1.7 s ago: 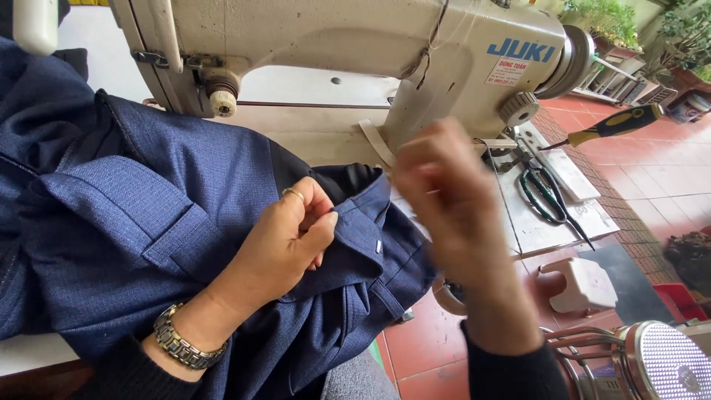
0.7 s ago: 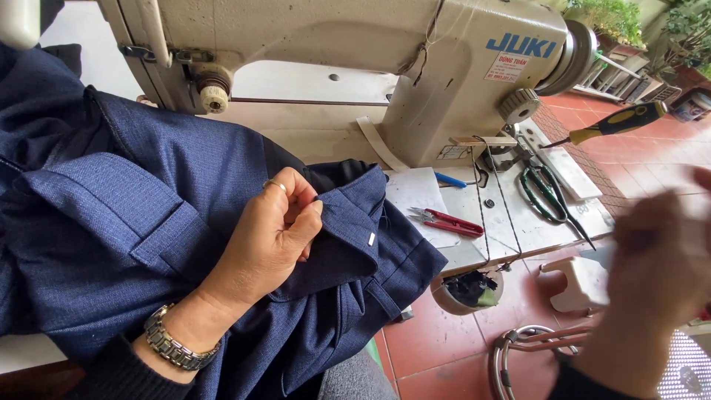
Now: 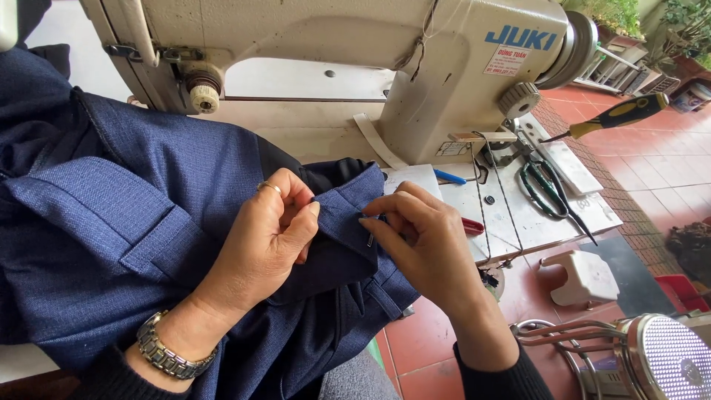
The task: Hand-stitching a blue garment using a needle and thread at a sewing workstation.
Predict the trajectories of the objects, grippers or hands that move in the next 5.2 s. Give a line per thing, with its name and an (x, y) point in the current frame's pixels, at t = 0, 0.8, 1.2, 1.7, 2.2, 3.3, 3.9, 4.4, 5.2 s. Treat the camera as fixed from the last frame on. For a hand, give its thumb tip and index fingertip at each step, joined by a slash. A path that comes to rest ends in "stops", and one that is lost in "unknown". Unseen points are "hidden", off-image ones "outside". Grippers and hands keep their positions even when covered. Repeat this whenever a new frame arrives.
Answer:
navy blue trousers: (178, 228) (181, 230) (185, 229) (181, 226) (205, 247) (199, 201) (176, 214) (170, 220) (171, 221)
sewing needle with thread: (370, 238) (477, 181) (528, 253) (556, 265) hidden hidden (608, 242) (539, 225) (431, 199)
left hand: (319, 205)/(306, 215) (319, 205)/(306, 217) (315, 206)/(302, 217) (318, 192)/(337, 193) (331, 209)/(305, 220) (318, 167)/(316, 193) (314, 170)/(325, 173) (316, 178)/(332, 179) (313, 179)/(309, 185)
right hand: (364, 222)/(365, 218) (496, 184)/(498, 189) (552, 255)/(551, 261) (572, 267)/(545, 262) (334, 295)/(365, 280) (372, 197)/(367, 188) (634, 247)/(607, 209) (369, 220)/(362, 209) (439, 208)/(421, 177)

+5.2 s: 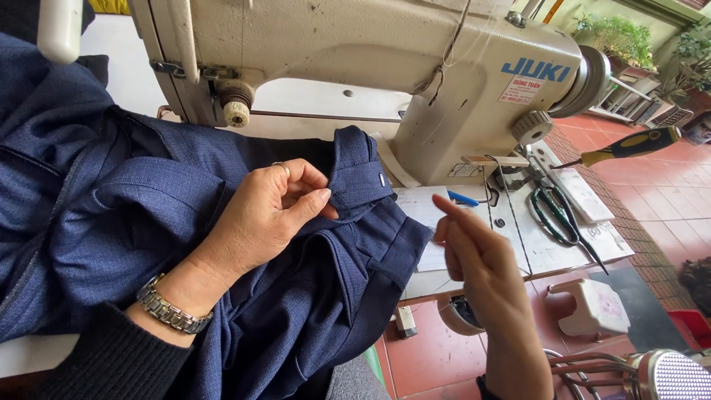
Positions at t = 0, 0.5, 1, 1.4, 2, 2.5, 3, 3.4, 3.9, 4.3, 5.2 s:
navy blue trousers: (194, 228) (192, 226) (195, 218) (200, 215) (200, 214) (199, 215) (201, 216) (202, 216) (200, 217) (198, 216) (198, 211)
sewing needle with thread: (442, 220) (403, 186) (343, 181) (339, 188) (340, 188) (341, 189) (338, 192) (339, 194) stops
right hand: (450, 228)/(433, 198) (414, 188)/(417, 190) (359, 187)/(352, 186) (354, 191)/(347, 192) (355, 192)/(347, 193) (354, 191)/(344, 195) (350, 192)/(345, 197) stops

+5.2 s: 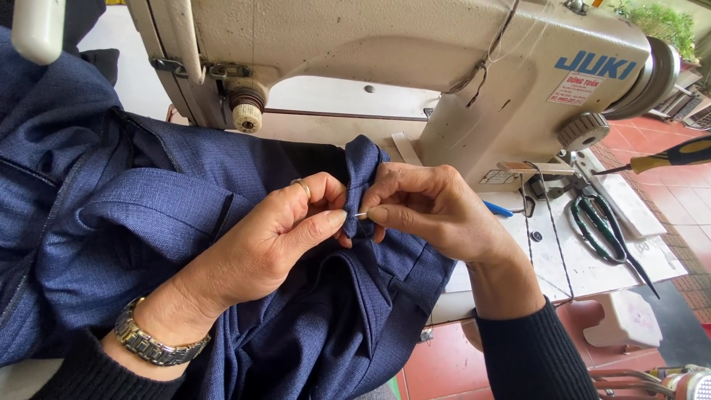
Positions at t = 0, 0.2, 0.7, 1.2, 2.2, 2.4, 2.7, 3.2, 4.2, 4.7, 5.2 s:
sewing needle with thread: (361, 216) (360, 216) (358, 215) (359, 216) (361, 211) (362, 212) (353, 217) (392, 204) (526, 159) (669, 187) (528, 222)
left hand: (347, 215)/(353, 226) (347, 214)/(351, 226) (346, 214)/(346, 226) (344, 216)/(339, 226) (342, 209)/(342, 218) (342, 212)/(343, 220) (345, 217)/(341, 224) (343, 226)/(334, 230) (347, 221)/(338, 225) (348, 226)/(337, 227) (346, 218)/(340, 218)
right hand: (372, 214)/(364, 216) (368, 214)/(363, 217) (366, 215)/(362, 218) (370, 218)/(363, 218) (376, 212)/(383, 217) (381, 215)/(387, 220) (362, 216)/(373, 226) (319, 255)/(299, 228) (549, 143)/(551, 165) (700, 189)/(688, 193) unknown

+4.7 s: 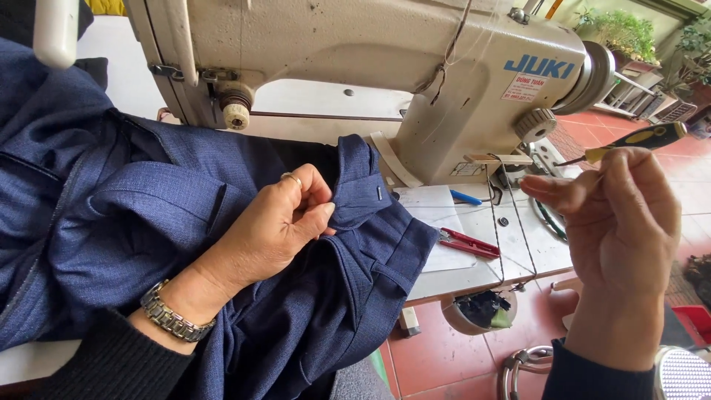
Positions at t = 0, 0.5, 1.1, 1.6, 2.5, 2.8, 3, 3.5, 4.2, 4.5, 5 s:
sewing needle with thread: (594, 164) (485, 199) (369, 235) (349, 229) (500, 204) (515, 243) (530, 238) (406, 203) (344, 196) stops
left hand: (333, 209)/(323, 211) (331, 203)/(325, 203) (332, 201)/(321, 204) (332, 201)/(321, 205) (331, 203)/(321, 205) (327, 198)/(315, 203) (326, 195)/(318, 199) (328, 198)/(319, 198) stops

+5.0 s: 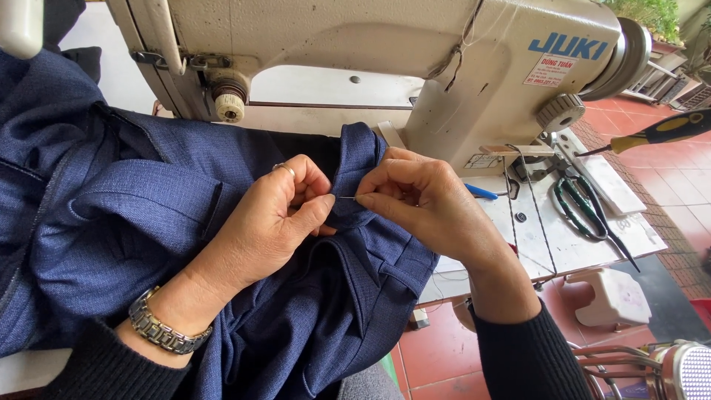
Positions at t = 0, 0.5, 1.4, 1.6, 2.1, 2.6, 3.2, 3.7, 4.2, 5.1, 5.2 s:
sewing needle with thread: (347, 198) (347, 199) (347, 205) (346, 207) stops
left hand: (335, 200)/(326, 202) (336, 196)/(327, 202) (334, 203)/(328, 208) (335, 205)/(329, 210) (334, 207)/(330, 215) (334, 206)/(330, 216) (334, 207)/(334, 217) (336, 209)/(335, 222) (336, 206)/(334, 219) (343, 210)/(332, 217) (342, 214)/(335, 220)
right hand: (358, 200)/(358, 204) (354, 202)/(359, 208) (356, 208)/(359, 212) (358, 209)/(360, 212) (358, 211)/(361, 213) (356, 211)/(361, 216) (357, 210)/(362, 215) (358, 210)/(362, 215) (352, 210)/(358, 213) (369, 233)/(357, 204) (356, 247)/(332, 207)

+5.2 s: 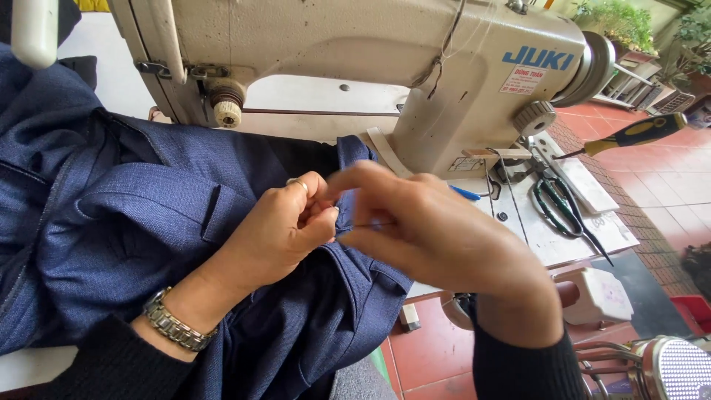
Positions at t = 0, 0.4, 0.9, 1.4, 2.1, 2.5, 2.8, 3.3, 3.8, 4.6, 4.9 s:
navy blue trousers: (192, 228) (190, 229) (189, 230) (190, 230) (191, 231) (192, 230) (191, 229) (193, 230) (191, 231) (255, 270) (234, 245)
sewing needle with thread: (337, 211) (335, 211) hidden hidden (364, 222) (346, 226) (363, 215) (445, 228) (446, 295) (452, 294) (430, 243)
left hand: (334, 213)/(327, 219) (337, 211)/(327, 217) (324, 197)/(311, 206) (322, 195)/(311, 202) (320, 196)/(318, 197) (321, 196)/(318, 198) (323, 196)/(320, 198) (325, 196)/(315, 201) (326, 199)/(317, 204) (404, 139)/(391, 184) (371, 201)/(337, 236)
right hand: (347, 240)/(324, 203) (341, 208)/(340, 211) (550, 175)/(560, 184) (694, 244)/(708, 240) (366, 229)/(365, 216) (350, 227)/(350, 221) (369, 219)/(370, 213) (458, 229)/(460, 239) (457, 298)/(459, 307) (450, 300)/(451, 313) (436, 249)/(432, 254)

